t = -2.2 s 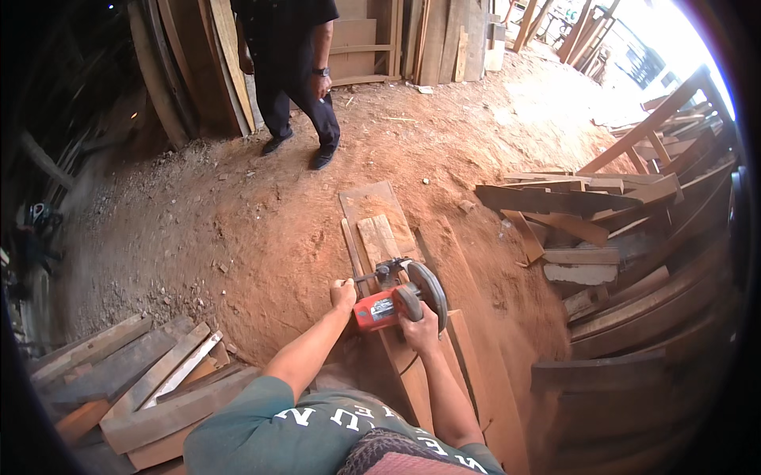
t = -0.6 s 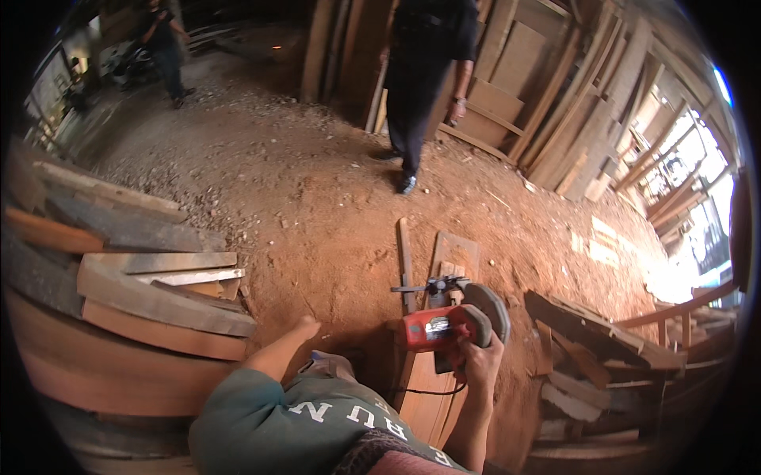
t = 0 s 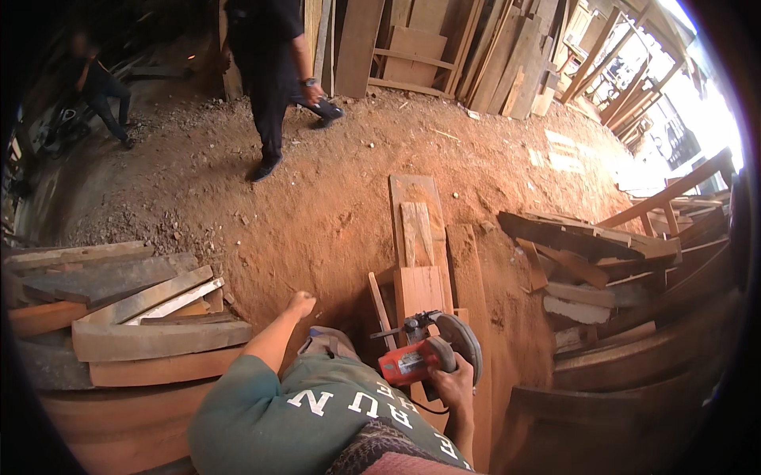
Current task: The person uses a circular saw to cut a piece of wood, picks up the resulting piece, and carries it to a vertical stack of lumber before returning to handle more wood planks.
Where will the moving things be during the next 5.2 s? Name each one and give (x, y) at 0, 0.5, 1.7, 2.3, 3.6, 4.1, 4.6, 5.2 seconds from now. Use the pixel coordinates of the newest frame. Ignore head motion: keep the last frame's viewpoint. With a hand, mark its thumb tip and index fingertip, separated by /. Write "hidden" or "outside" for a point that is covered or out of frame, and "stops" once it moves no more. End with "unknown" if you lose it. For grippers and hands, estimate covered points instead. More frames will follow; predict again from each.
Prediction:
red circular saw: (428, 353) (409, 378) (363, 348) (403, 430) outside outside outside outside
left hand: (314, 300)/(312, 301) (311, 360)/(308, 365) (268, 322)/(266, 326) (387, 333)/(378, 329) (392, 378)/(374, 368) outside outside outside
right hand: (432, 368)/(436, 359) (417, 392)/(422, 380) (357, 364)/(368, 355) (394, 448)/(401, 437) outside outside outside outside

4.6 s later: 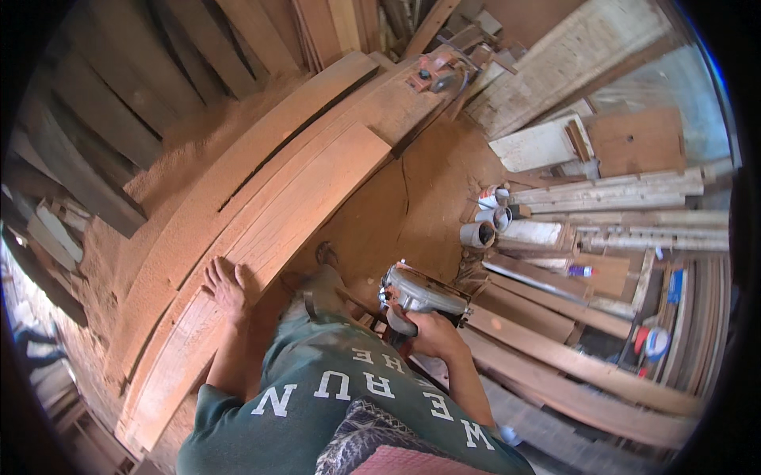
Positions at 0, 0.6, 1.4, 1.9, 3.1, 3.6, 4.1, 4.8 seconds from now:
red circular saw: (414, 302) (396, 143) (385, 122) (408, 126) (364, 137) (359, 142) (349, 153) (331, 168)
left hand: (238, 268)/(215, 259) (269, 269)/(249, 261) (390, 178)/(396, 181) (408, 186)/(415, 189) (371, 199)/(376, 200) (366, 205)/(371, 206) (354, 217)/(358, 218) (338, 234)/(341, 233)
right hand: (414, 342)/(408, 323) (431, 158)/(410, 151) (416, 105)/(401, 105) (438, 105)/(420, 104) (392, 118)/(382, 118) (387, 122)/(380, 121) (375, 135)/(367, 134) (356, 148)/(348, 146)

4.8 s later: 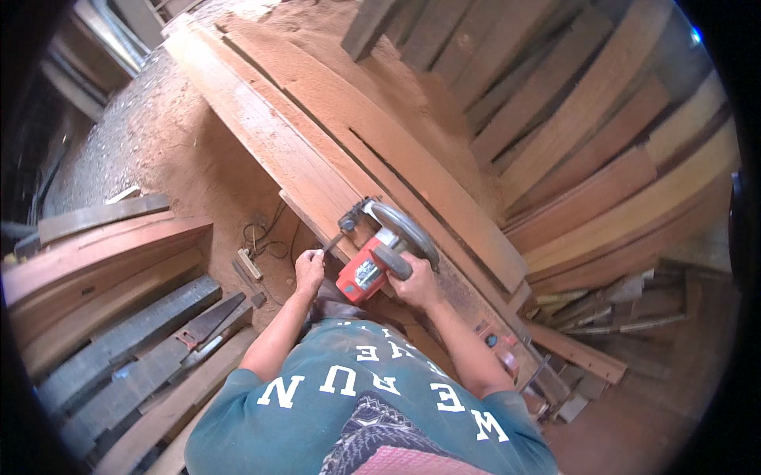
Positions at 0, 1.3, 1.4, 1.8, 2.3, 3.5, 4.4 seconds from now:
red circular saw: (380, 247) (312, 193) (308, 189) (306, 196) (302, 186) (279, 154) (267, 130)
left hand: (320, 251)/(323, 255) (266, 224)/(273, 229) (294, 252)/(298, 247) (380, 278)/(386, 266) (251, 232)/(247, 225) (240, 164)/(241, 173) (235, 145)/(236, 152)
right hand: (390, 271)/(394, 263) (314, 210)/(316, 195) (309, 204)/(313, 193) (308, 201)/(311, 194) (306, 190)/(309, 185) (275, 157)/(277, 151) (261, 131)/(263, 126)

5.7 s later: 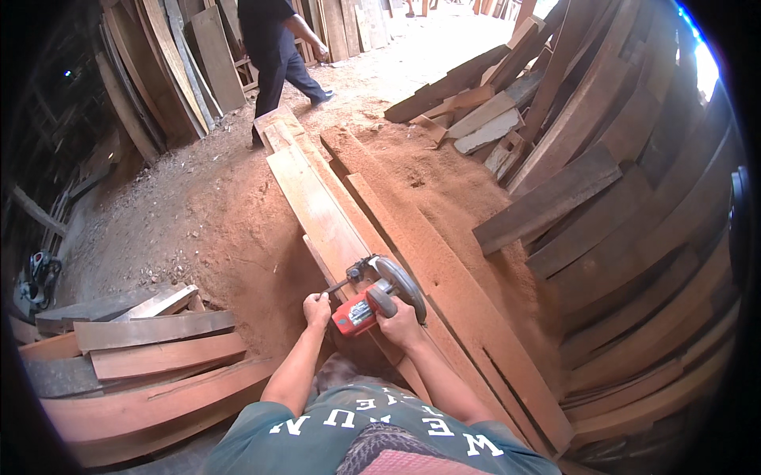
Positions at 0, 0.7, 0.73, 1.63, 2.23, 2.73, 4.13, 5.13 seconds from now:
red circular saw: (375, 297) (347, 256) (345, 254) (325, 222) (315, 221) (307, 217) (291, 196) (270, 167)
left hand: (325, 293)/(326, 299) (302, 256)/(303, 263) (301, 255)/(302, 262) (285, 229)/(287, 235) (279, 225)/(282, 231) (275, 223)/(278, 227) (259, 203)/(262, 206) (238, 167)/(243, 170)
right hand: (380, 310)/(382, 301) (345, 261)/(348, 255) (344, 259)/(347, 253) (319, 225)/(323, 220) (309, 222)/(313, 219) (300, 219)/(306, 215) (278, 192)/(282, 186) (255, 154)/(259, 148)

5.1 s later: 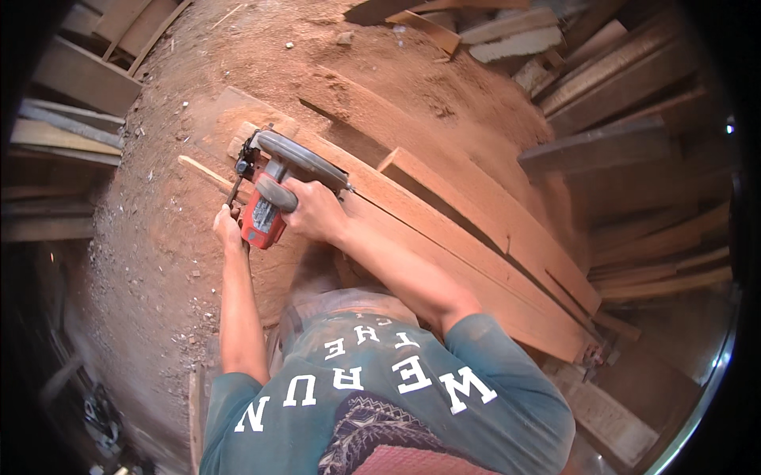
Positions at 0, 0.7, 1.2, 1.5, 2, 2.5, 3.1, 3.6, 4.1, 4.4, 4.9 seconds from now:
red circular saw: (279, 188) (241, 284) (211, 247) (198, 223) (227, 256) (240, 258) stops
long narrow wood strip: (458, 235) (458, 235) (458, 235) (458, 235) (458, 235) (458, 235) (458, 235) (458, 235) (458, 235) (484, 235) (479, 218)
left hand: (225, 207)/(233, 206) (255, 300)/(266, 295) (294, 321)/(284, 325) (288, 326)/(279, 328) (293, 330)/(283, 332) (300, 330)/(290, 332) (309, 310)/(296, 309) (368, 213)/(348, 188) (381, 214)/(360, 184) (365, 205)/(342, 178) (360, 207)/(333, 180)
right hand: (286, 212)/(284, 196) (268, 293)/(255, 279) (219, 239)/(218, 227) (208, 232)/(198, 225) (267, 263)/(261, 261) (287, 276)/(283, 273) (307, 264)/(299, 258) (425, 231)/(439, 207) (425, 221)/(439, 205) (438, 197)/(446, 194) (434, 191)/(440, 188)

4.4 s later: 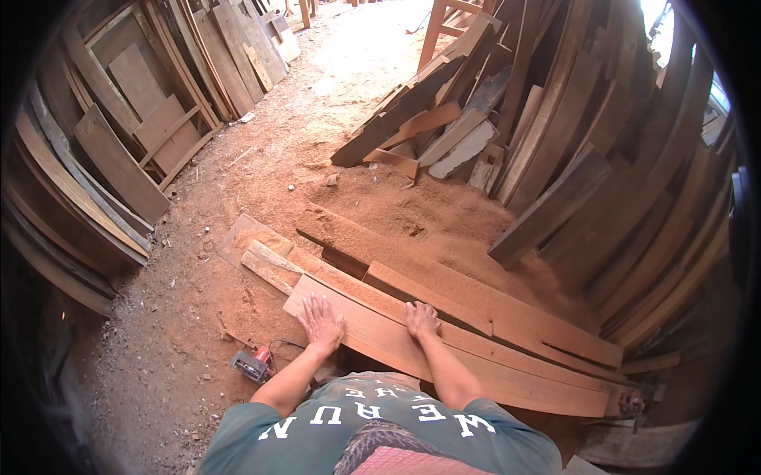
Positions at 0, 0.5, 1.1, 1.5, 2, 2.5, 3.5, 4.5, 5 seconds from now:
long narrow wood strip: (430, 328) (429, 325) (439, 329) (439, 329) (412, 303) (389, 308) (377, 302) (304, 197) (218, 193)
left hand: (344, 319)/(325, 299) (341, 322)/(318, 301) (340, 319)/(318, 298) (333, 318)/(317, 300) (387, 322)/(380, 312) (373, 301)/(374, 304) (334, 290)/(336, 289) (262, 352)/(256, 349) (282, 437)/(284, 435)
right hand: (407, 308)/(417, 304) (406, 303)/(415, 301) (420, 321)/(422, 314) (421, 321)/(421, 317) (374, 280)/(376, 274) (384, 330)/(379, 316) (466, 322)/(457, 321) (299, 205)/(301, 195) (208, 224)/(209, 225)

